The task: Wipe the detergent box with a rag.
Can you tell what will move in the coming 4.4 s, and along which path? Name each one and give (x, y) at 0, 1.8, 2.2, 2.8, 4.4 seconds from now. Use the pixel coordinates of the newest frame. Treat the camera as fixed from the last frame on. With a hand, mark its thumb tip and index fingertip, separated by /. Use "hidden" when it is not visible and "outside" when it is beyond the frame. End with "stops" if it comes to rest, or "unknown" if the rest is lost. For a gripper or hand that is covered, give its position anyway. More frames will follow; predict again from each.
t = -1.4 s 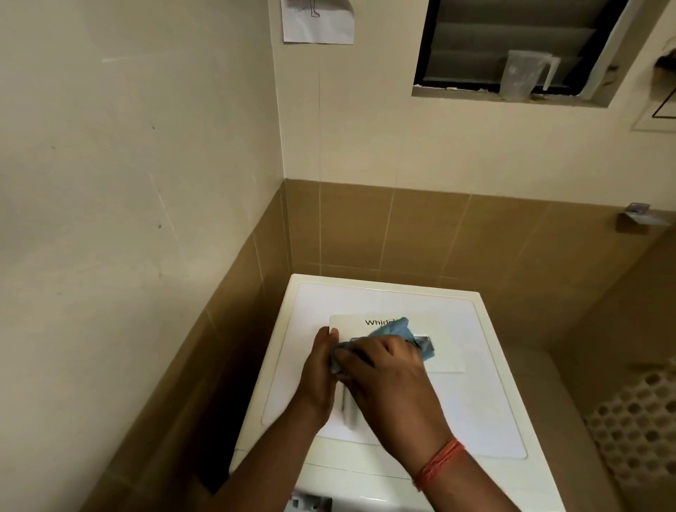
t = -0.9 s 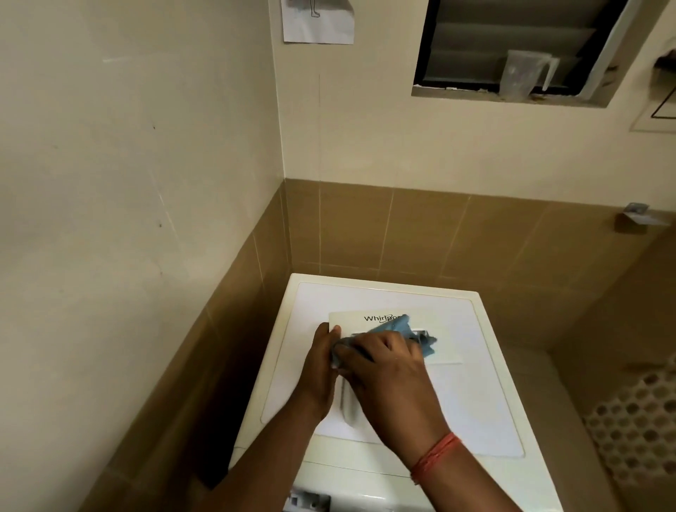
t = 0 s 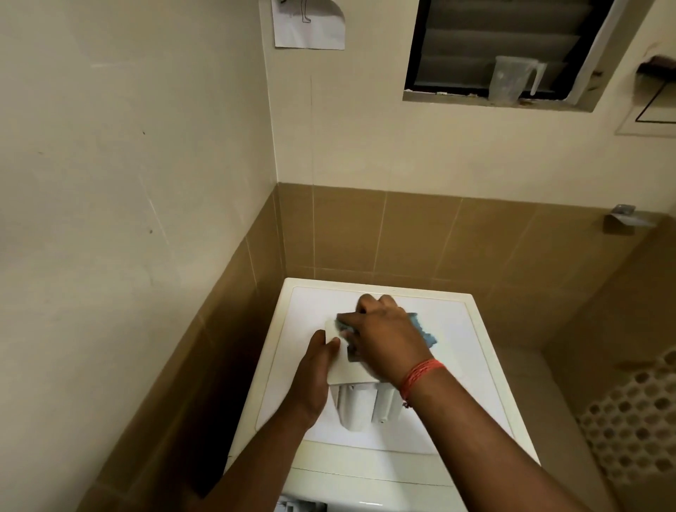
white plastic detergent drawer: (375, 378) (382, 360) (384, 350) (370, 353) (376, 351)
blue rag: (393, 331) (378, 350) (383, 359) (380, 343) (369, 335)
left hand: (341, 337)/(343, 329) (355, 379)/(350, 351) (369, 373)/(366, 353) (371, 364)/(370, 336) (363, 374)/(361, 356)
right hand: (349, 342)/(340, 325) (330, 363)/(310, 347) (360, 384)/(330, 368) (375, 360)/(351, 343) (348, 364)/(316, 359)

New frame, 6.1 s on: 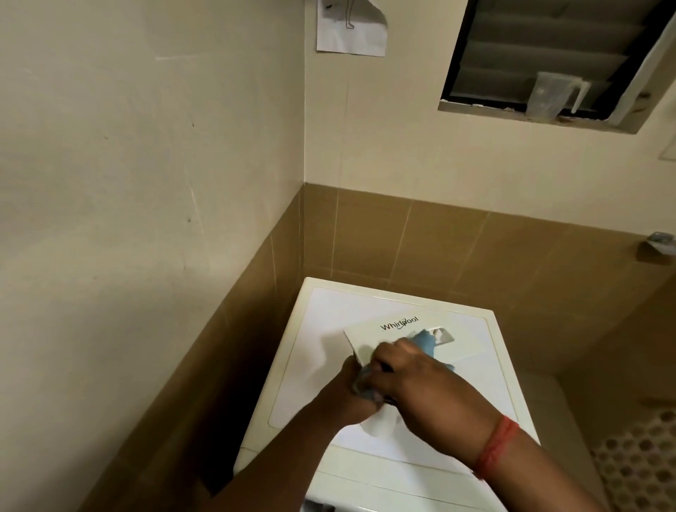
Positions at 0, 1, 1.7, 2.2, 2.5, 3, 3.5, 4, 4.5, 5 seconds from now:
white plastic detergent drawer: (399, 357) (397, 405) (384, 398) (386, 398) (390, 404) (394, 404) (399, 405) (386, 400) (384, 398) (395, 404)
blue rag: (406, 357) (501, 453) (396, 428) (386, 431) (380, 409) (417, 415) (436, 421) (417, 416) (399, 412) (378, 409)
left hand: (393, 386)/(386, 352) (390, 403)/(379, 405) (363, 380)/(362, 375) (366, 387)/(374, 359) (366, 384)/(371, 354) (372, 387)/(375, 351) (370, 385)/(373, 350) stops
right hand: (392, 392)/(361, 390) (511, 421)/(492, 410) (422, 395)/(419, 377) (383, 433)/(389, 401) (381, 417)/(384, 389) (418, 473)/(424, 427) (443, 466)/(442, 425) (420, 436)/(420, 407) (401, 426)/(400, 397) (380, 436)/(373, 401)

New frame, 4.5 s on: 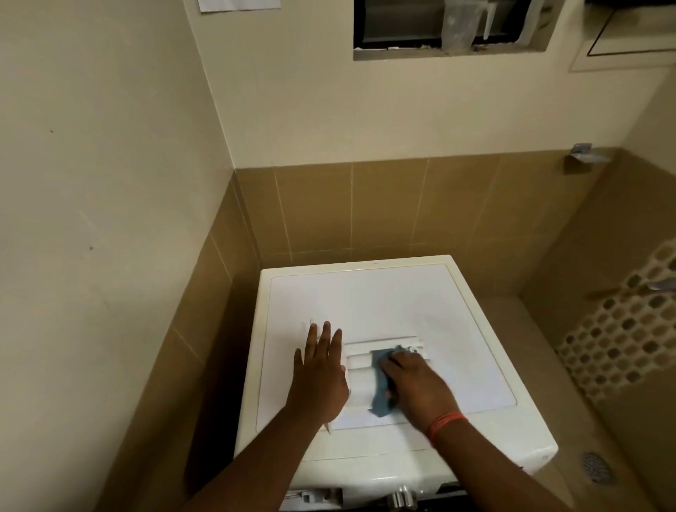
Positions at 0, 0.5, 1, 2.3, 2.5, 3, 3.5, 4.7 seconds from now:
white plastic detergent drawer: (364, 372) (377, 374) (379, 374) (366, 371) stops
blue rag: (382, 380) (361, 383) (361, 383) (360, 385) (379, 382) (347, 387) (380, 381) (397, 376)
right hand: (387, 392)/(380, 365) (369, 409)/(355, 377) (371, 417)/(354, 383) (373, 416)/(364, 365) (391, 412)/(382, 367) (356, 413)/(344, 367) (388, 406)/(380, 369) (409, 401)/(399, 360)

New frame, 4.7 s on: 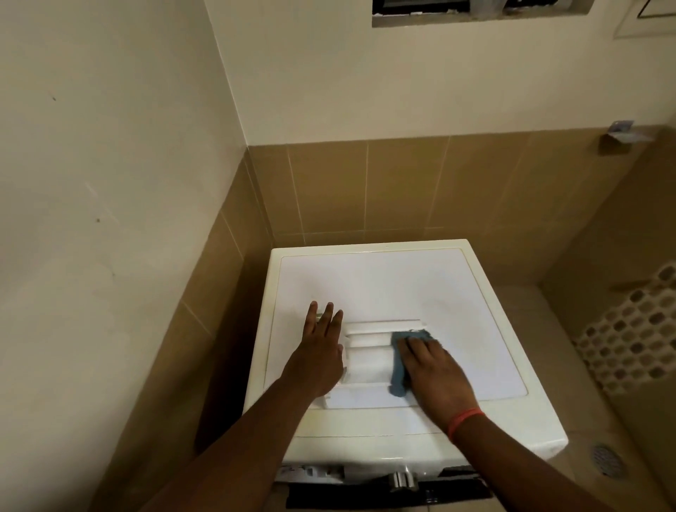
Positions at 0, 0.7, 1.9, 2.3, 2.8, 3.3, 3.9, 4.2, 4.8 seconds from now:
blue rag: (402, 360) (431, 369) (362, 335) (352, 334) (362, 335) (346, 323) (352, 326) (388, 326) (390, 326)
left hand: (342, 341)/(339, 306) (342, 341)/(341, 307) (341, 345)/(340, 304) (340, 345)/(340, 305) (333, 326)/(325, 298) (336, 329)/(325, 291) (337, 328)/(323, 291) stops
right hand: (414, 385)/(406, 344) (443, 384)/(438, 375) (370, 346)/(364, 336) (362, 338)/(349, 324) (371, 340)/(357, 327) (344, 331)/(336, 325) (355, 331)/(344, 335) (387, 328)/(376, 331) (390, 331)/(388, 334)

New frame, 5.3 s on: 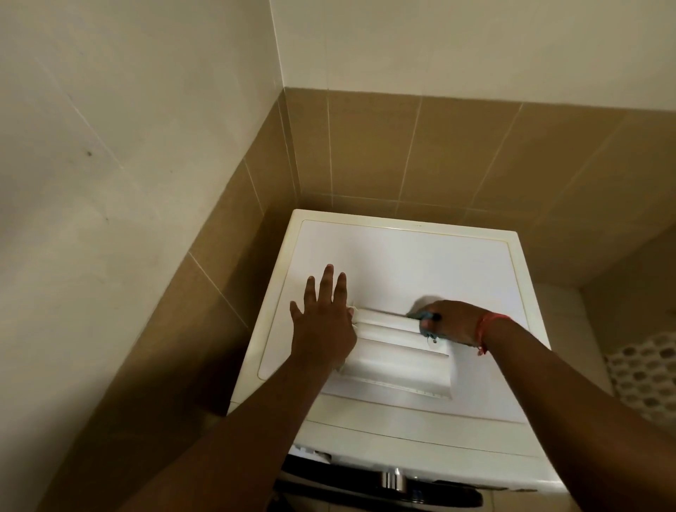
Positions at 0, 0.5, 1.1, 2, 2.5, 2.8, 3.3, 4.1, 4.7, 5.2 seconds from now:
blue rag: (429, 325) (398, 319) (362, 316) (420, 335) (348, 282) (337, 289) (327, 374) (311, 403) (336, 304) (349, 321)
left hand: (353, 308)/(340, 271) (351, 311)/(341, 272) (357, 318)/(343, 272) (355, 310)/(346, 272) (319, 288)/(339, 290) (319, 283)/(329, 280) (326, 282)/(323, 276) (331, 284)/(321, 282) (320, 281)/(327, 293) (318, 279)/(319, 282)
right hand: (427, 326)/(424, 335) (397, 322)/(388, 325) (368, 325)/(355, 317) (422, 353)/(407, 337) (349, 282)/(345, 271) (332, 284)/(325, 286) (338, 373)/(323, 350) (325, 407)/(308, 394) (335, 306)/(331, 306) (371, 325)/(343, 322)

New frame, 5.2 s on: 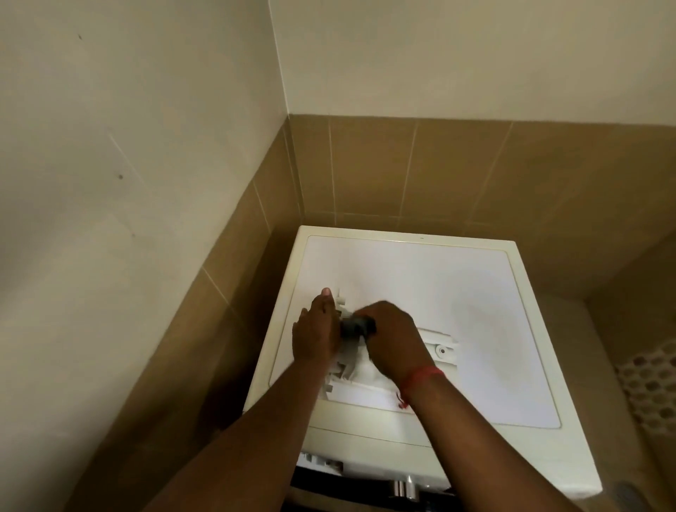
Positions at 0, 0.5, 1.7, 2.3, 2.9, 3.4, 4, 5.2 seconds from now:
white plastic detergent drawer: (389, 357) (389, 357) (378, 357) (391, 354) (391, 355) (387, 355) (386, 356) (402, 338)
blue rag: (357, 327) (353, 373) (359, 311) (357, 302) (434, 327) (391, 319) (428, 330) (477, 384)
left hand: (326, 287)/(326, 292) (328, 292)/(328, 298) (332, 292)/(341, 317) (333, 293)/(331, 311) (337, 292)/(340, 310) (336, 289)/(335, 304) (333, 291)/(338, 310) (339, 292)/(344, 310)
right hand: (378, 331)/(351, 328) (362, 402)/(338, 380) (355, 301)/(351, 309) (370, 301)/(353, 302) (440, 337)/(417, 327) (396, 324)/(384, 315) (429, 332)/(413, 322) (483, 378)/(466, 358)

